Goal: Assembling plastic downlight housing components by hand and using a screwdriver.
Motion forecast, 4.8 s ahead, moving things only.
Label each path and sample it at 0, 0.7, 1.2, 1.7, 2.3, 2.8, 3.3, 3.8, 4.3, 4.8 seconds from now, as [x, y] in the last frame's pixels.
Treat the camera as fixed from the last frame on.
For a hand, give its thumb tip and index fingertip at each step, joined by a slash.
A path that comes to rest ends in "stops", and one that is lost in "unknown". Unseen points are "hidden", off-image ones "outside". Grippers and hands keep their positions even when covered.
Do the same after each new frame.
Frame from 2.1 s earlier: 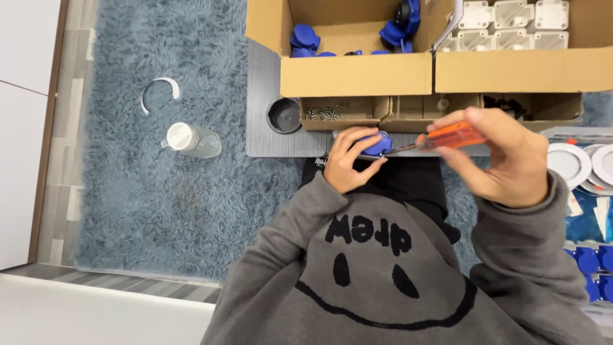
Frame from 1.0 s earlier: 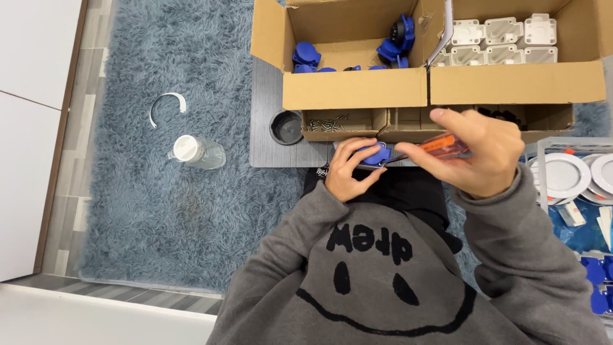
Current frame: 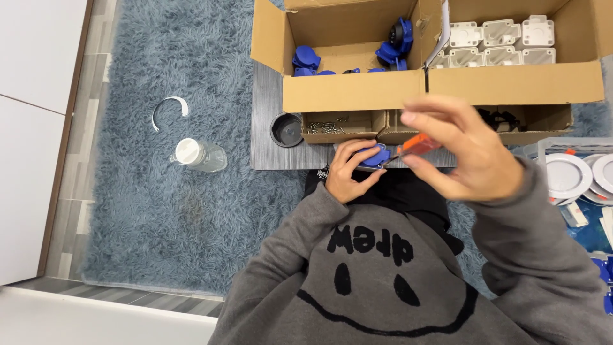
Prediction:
orange-handled screwdriver: [410, 147] [414, 149] [409, 146] [410, 148] [416, 139] [413, 154] [414, 143] [413, 145] [413, 141] [422, 143]
right hand: [407, 157]/[405, 116] [389, 143]/[408, 115] [407, 150]/[403, 122] [391, 150]/[399, 117] [394, 138]/[422, 110] [429, 169]/[407, 125] [384, 141]/[409, 106] [412, 161]/[410, 118] [420, 155]/[411, 109] [392, 138]/[422, 106]

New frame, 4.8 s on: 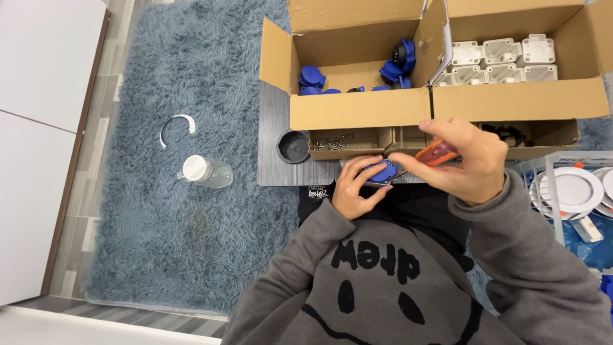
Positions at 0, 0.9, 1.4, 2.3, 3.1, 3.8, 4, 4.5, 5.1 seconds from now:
orange-handled screwdriver: [427, 157] [418, 155] [463, 147] [413, 141] [463, 184] [463, 190] [463, 190] [464, 185] [457, 185]
small metal screw: hidden hidden hidden hidden [357, 165] [353, 174] [354, 176] [355, 181] hidden
left hand: [388, 186]/[385, 164] [388, 187]/[385, 164] [390, 187]/[386, 164] [393, 185]/[389, 164] [356, 173]/[356, 159] [352, 181]/[350, 171] [350, 181]/[350, 173] [355, 186]/[355, 178] [386, 206]/[383, 179]
right hand: [398, 153]/[426, 122] [404, 167]/[416, 119] [461, 151]/[509, 111] [408, 149]/[429, 139] [487, 192]/[525, 188] [491, 196]/[530, 191] [490, 197]/[529, 191] [492, 189]/[529, 174] [460, 185]/[519, 163]

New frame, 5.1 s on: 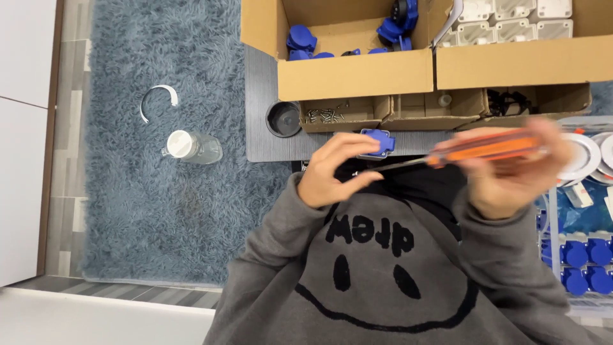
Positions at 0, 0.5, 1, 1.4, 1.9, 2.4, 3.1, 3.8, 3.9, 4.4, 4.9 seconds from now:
orange-handled screwdriver: [458, 154] [357, 151] [329, 123] [336, 109] [353, 123] [350, 135] [358, 133] [356, 125] [356, 123] [360, 126] [366, 124]
small metal screw: hidden hidden hidden [364, 141] [367, 153] [369, 165] [372, 168] hidden hidden hidden hidden
left hand: [379, 178]/[377, 149] [368, 164]/[354, 117] [352, 131]/[323, 89] [352, 118]/[326, 78] [371, 132]/[359, 87] [348, 130]/[359, 110] [356, 133]/[365, 99] [380, 137]/[370, 90] [378, 129]/[367, 87] [381, 142]/[373, 90] [373, 130]/[383, 94]
right hand: [460, 154]/[530, 130] [388, 159]/[398, 125] [367, 155]/[387, 131] [367, 153]/[388, 128] [367, 157]/[386, 133] stops

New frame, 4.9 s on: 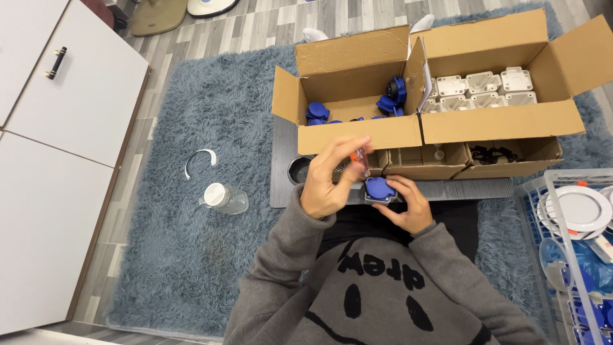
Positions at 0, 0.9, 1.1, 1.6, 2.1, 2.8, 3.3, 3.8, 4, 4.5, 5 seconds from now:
orange-handled screwdriver: [360, 161] [360, 168] [360, 166] [359, 168] [364, 172] [365, 173] [365, 175] [362, 168] [364, 173] [364, 174] [364, 167]
left hand: [366, 165]/[371, 139] [358, 163]/[372, 144] [373, 174]/[370, 145] [375, 180]/[365, 139] [379, 183]/[375, 150] [362, 168]/[380, 152] [379, 183]/[380, 153] [375, 175]/[374, 147] [362, 169]/[378, 151] [378, 183]/[376, 152] [376, 177]/[375, 147]

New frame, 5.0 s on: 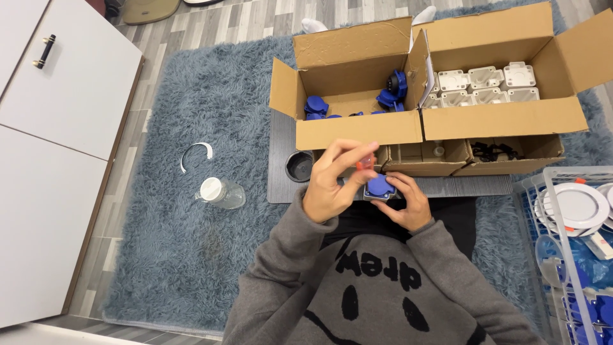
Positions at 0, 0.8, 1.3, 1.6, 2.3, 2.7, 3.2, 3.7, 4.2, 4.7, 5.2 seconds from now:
orange-handled screwdriver: [365, 163] [367, 166] [365, 168] [309, 158] [312, 141] [316, 143] [292, 168] [306, 158] [315, 151] [309, 154] [309, 206]
left hand: [377, 173]/[377, 142] [375, 173]/[378, 147] [376, 176]/[375, 142] [328, 166]/[292, 134] [324, 144]/[291, 128] [330, 147]/[298, 131] [302, 170]/[241, 162] [319, 161]/[271, 152] [327, 154]/[291, 142] [324, 159]/[282, 153] [320, 216]/[252, 207]
right hand: [374, 199]/[387, 177] [374, 199]/[387, 178] [375, 199]/[388, 178] [376, 198]/[389, 176] [374, 191]/[389, 171] [374, 193]/[387, 172] [387, 196]/[403, 174] [384, 195]/[395, 180] [382, 191]/[391, 178] [389, 189]/[399, 178] [391, 205]/[394, 182]

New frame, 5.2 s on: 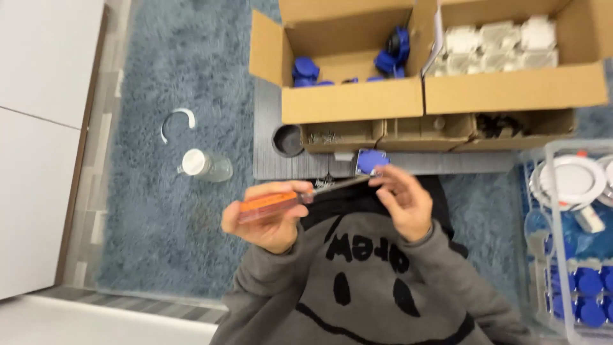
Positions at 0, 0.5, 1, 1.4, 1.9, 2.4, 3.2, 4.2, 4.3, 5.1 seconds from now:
orange-handled screwdriver: [292, 200] [300, 200] [302, 198] [300, 196] [299, 192] [299, 190] [301, 183] [309, 193] [310, 194] [295, 160]
small metal screw: hidden [372, 183] [377, 189] [377, 186] [377, 185] [378, 186] [378, 187] [376, 186] [374, 186] [346, 163]
left hand: [304, 209]/[228, 205] [315, 208]/[251, 192] [314, 205]/[253, 185] [311, 201]/[251, 181] [308, 196]/[247, 176] [307, 193]/[247, 172] [306, 185]/[247, 162] [321, 198]/[263, 176] [321, 199]/[264, 177] [311, 166]/[258, 142]
right hand: [381, 188]/[385, 165] [372, 193]/[376, 179] [373, 196]/[375, 181] [382, 186]/[382, 177] [383, 186]/[387, 182] [385, 186]/[390, 183] [379, 190]/[389, 190] [383, 182]/[378, 182] [382, 182]/[377, 181] [357, 175]/[359, 177]

